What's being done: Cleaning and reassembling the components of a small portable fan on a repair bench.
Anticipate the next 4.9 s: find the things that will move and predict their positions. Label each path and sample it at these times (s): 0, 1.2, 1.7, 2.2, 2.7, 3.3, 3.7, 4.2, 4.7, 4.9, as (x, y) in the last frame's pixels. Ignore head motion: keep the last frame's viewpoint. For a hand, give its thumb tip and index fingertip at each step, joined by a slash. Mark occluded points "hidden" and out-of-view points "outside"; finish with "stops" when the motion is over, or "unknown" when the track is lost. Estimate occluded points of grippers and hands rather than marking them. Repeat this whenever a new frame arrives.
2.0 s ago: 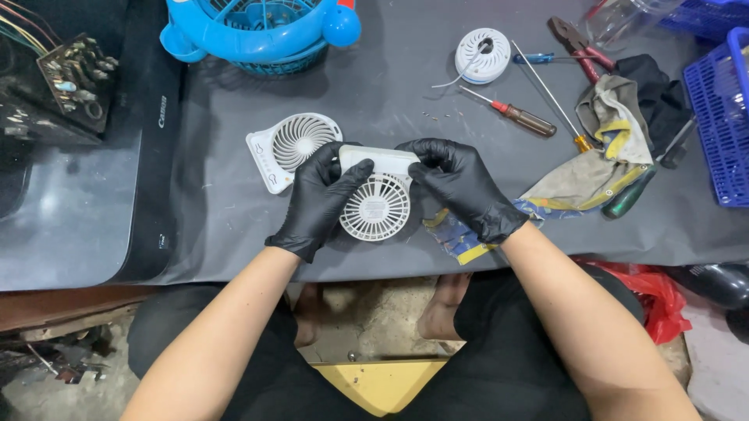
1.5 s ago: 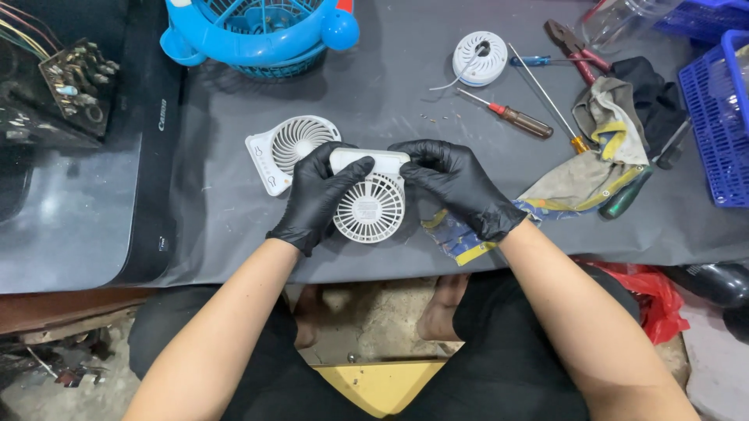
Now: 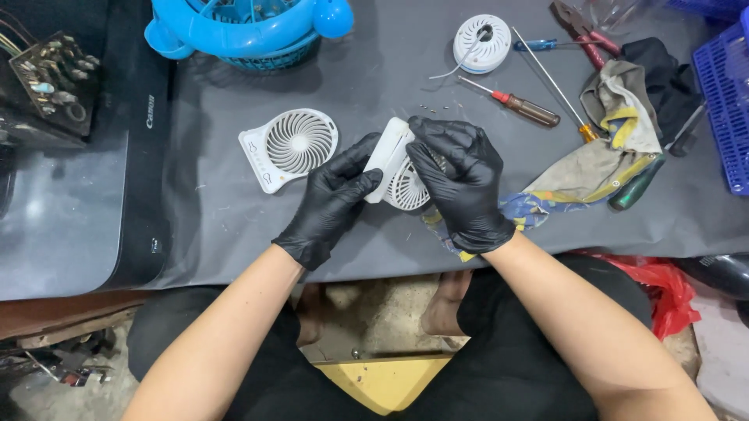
white portable fan body with rear grille: (400, 170) (404, 176) (404, 184) (404, 187) (401, 185) (398, 181) (400, 182) (411, 191) (411, 205) (410, 199)
left hand: (382, 169)/(381, 136) (393, 193)/(381, 143) (396, 206)/(385, 151) (397, 210)/(389, 155) (394, 214)/(382, 156) (390, 209)/(376, 154) (388, 210)/(377, 159) (396, 211)/(391, 162) (386, 201)/(390, 172) (384, 188)/(400, 167)
right hand: (408, 147)/(417, 127) (426, 157)/(433, 146) (432, 173)/(427, 163) (434, 180)/(429, 170) (426, 167)/(427, 159) (415, 173)/(423, 156) (418, 167)/(422, 159) (418, 163)/(430, 125) (400, 171)/(400, 154) (404, 164)/(403, 144)

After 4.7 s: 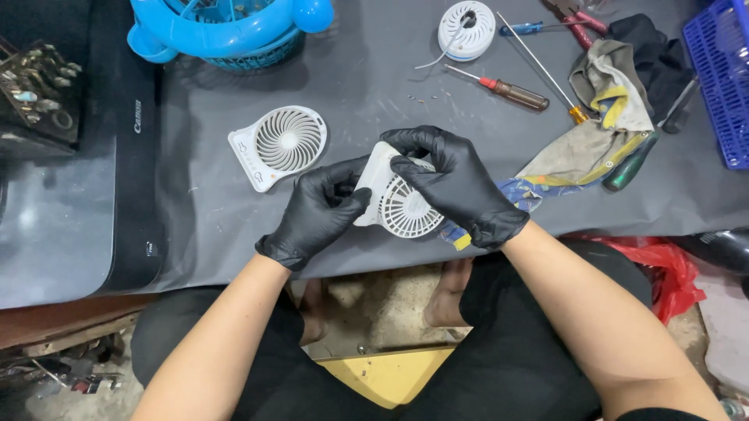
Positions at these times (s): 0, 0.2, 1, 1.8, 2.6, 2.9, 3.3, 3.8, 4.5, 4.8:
white portable fan body with rear grille: (399, 195) (398, 189) (405, 164) (397, 169) (401, 172) (397, 169) (392, 169) (390, 193) (384, 190) (382, 186)
left hand: (374, 192)/(377, 163) (370, 179)/(385, 157) (384, 180)/(381, 139) (394, 191)/(386, 144) (371, 167)/(379, 141) (395, 193)/(380, 140) (391, 187)/(375, 141) (378, 167)/(377, 143) (380, 166)/(375, 143) (369, 154)/(369, 144)
right hand: (386, 161)/(385, 144) (390, 154)/(388, 134) (395, 138)/(404, 119) (415, 144)/(411, 140) (402, 145)/(412, 134) (396, 143)/(406, 128) (395, 142)/(400, 131) (381, 154)/(373, 127) (381, 150)/(373, 132) (387, 132)/(376, 125)

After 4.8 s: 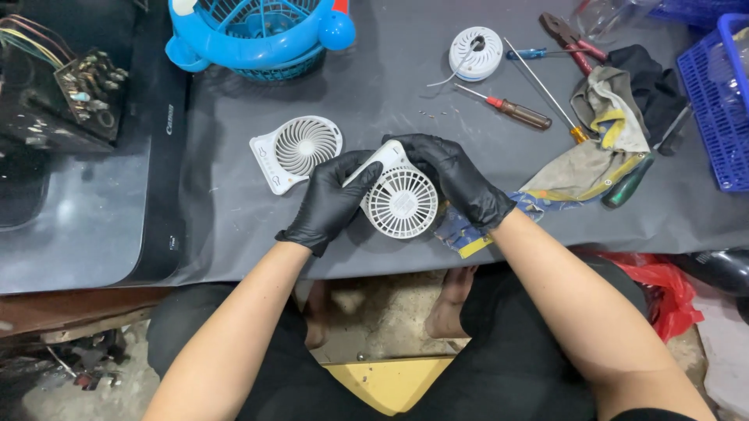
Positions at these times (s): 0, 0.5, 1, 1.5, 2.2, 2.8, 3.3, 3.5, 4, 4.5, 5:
white portable fan body with rear grille: (394, 193) (401, 197) (395, 157) (396, 177) (262, 133) (244, 131) (389, 199) (377, 181) (372, 167) (366, 168) (365, 168)
white spiral front fan cover: (297, 152) (297, 152) (297, 152) (297, 152) (329, 153) (363, 153) (420, 201) (405, 171) (395, 162) (387, 168) (386, 170)
left hand: (384, 162)/(384, 154) (388, 164)/(387, 169) (366, 142)/(363, 143) (404, 225)/(393, 132) (217, 130)/(266, 93) (219, 113)/(245, 97) (403, 204)/(423, 212) (393, 187)/(416, 176) (399, 209)/(362, 122) (380, 208)/(357, 121) (379, 207)/(356, 122)
right hand: (401, 143)/(391, 137) (395, 151)/(387, 146) (411, 139)/(397, 123) (407, 151)/(396, 132) (342, 168)/(324, 130) (399, 121)/(390, 118) (391, 173)/(407, 121) (395, 144)/(407, 94) (378, 186)/(394, 95) (373, 193)/(387, 104) (379, 198)/(385, 109)

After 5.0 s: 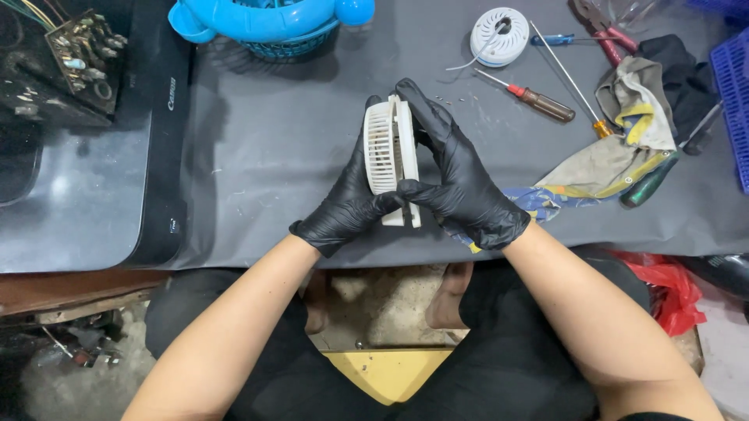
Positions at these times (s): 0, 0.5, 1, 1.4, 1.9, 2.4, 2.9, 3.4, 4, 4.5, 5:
white portable fan body with rear grille: (383, 154) (382, 154) (380, 151) (380, 152) (382, 154) (388, 160) (385, 179) (394, 228) (423, 200) (419, 208) (416, 224)
white spiral front fan cover: (407, 157) (401, 155) (401, 153) (401, 154) (402, 156) (408, 159) (407, 184) (408, 239) (425, 222) (422, 227) (421, 245)
left hand: (398, 197)/(374, 104) (398, 184)/(377, 107) (393, 182)/(391, 119) (395, 186)/(376, 112) (397, 194)/(385, 108) (417, 185)/(415, 147) (418, 198)/(428, 171) (375, 280)/(425, 212) (407, 227)/(397, 163) (402, 216)/(398, 191) (400, 230)/(397, 187)
right hand: (399, 187)/(407, 90) (389, 185)/(404, 90) (386, 181)/(406, 89) (389, 181)/(402, 92) (388, 178)/(404, 93) (409, 164)/(418, 91) (428, 150)/(419, 95) (406, 259)/(401, 182) (424, 220)/(432, 175) (458, 233)/(420, 177) (442, 266)/(413, 193)

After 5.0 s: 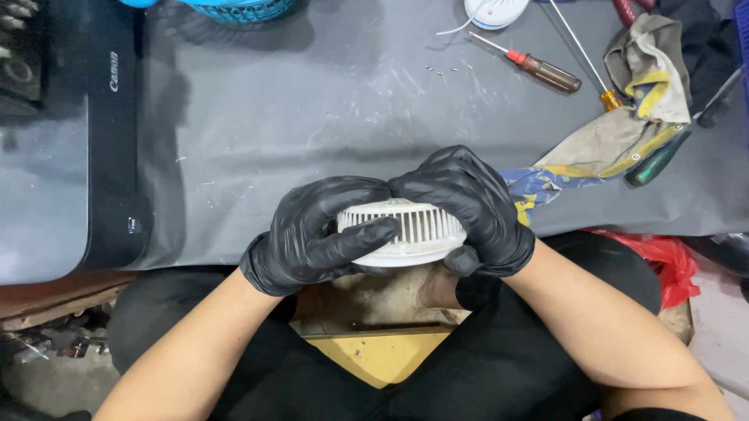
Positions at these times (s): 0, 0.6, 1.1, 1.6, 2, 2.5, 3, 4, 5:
white portable fan body with rear grille: (401, 225) (389, 228) (391, 196) (379, 184) (375, 157) (352, 151) (372, 158) (396, 203) (378, 188)
white spiral front fan cover: (406, 254) (394, 254) (387, 218) (387, 200) (347, 157) hidden hidden hidden hidden
left hand: (384, 231)/(380, 181) (383, 254)/(381, 200) (378, 206)/(367, 171) (372, 165)/(398, 123) (399, 202)/(340, 102) (404, 185)/(312, 97) (412, 195)/(344, 112) (388, 204)/(371, 163) (383, 190)/(370, 164)
right hand: (431, 275)/(399, 187) (409, 276)/(386, 189) (393, 201)/(386, 147) (403, 162)/(390, 132) (409, 145)/(401, 96) (388, 185)/(391, 139) (383, 181)/(396, 145) (416, 178)/(409, 159) (393, 177)/(398, 133)

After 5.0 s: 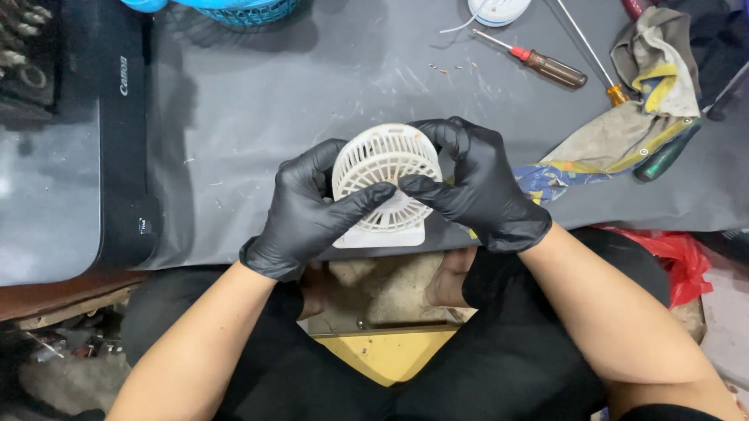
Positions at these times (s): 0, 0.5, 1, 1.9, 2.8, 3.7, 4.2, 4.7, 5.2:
white portable fan body with rear grille: (384, 187) (339, 139) (335, 138) (347, 134) (383, 159) (378, 152) (344, 126) stops
tiny metal screw: hidden (462, 69) (458, 66) (436, 63) (422, 121) (422, 118) (437, 91) (433, 99) (460, 66)
left hand: (388, 189)/(376, 163) (325, 124)/(327, 106) (335, 133)/(315, 108) (360, 138)/(330, 104) (393, 175)/(366, 127) (387, 167)/(360, 123) (348, 119)/(316, 89) (339, 111)/(322, 89) (336, 109)/(322, 91)
right hand: (398, 176)/(403, 133) (506, 34)/(482, 30) (469, 69)/(455, 60) (451, 57)/(437, 60) (432, 115)/(425, 108) (426, 109)/(424, 107) (448, 87)/(443, 87) (443, 105)/(442, 92) (467, 70)/(465, 70)

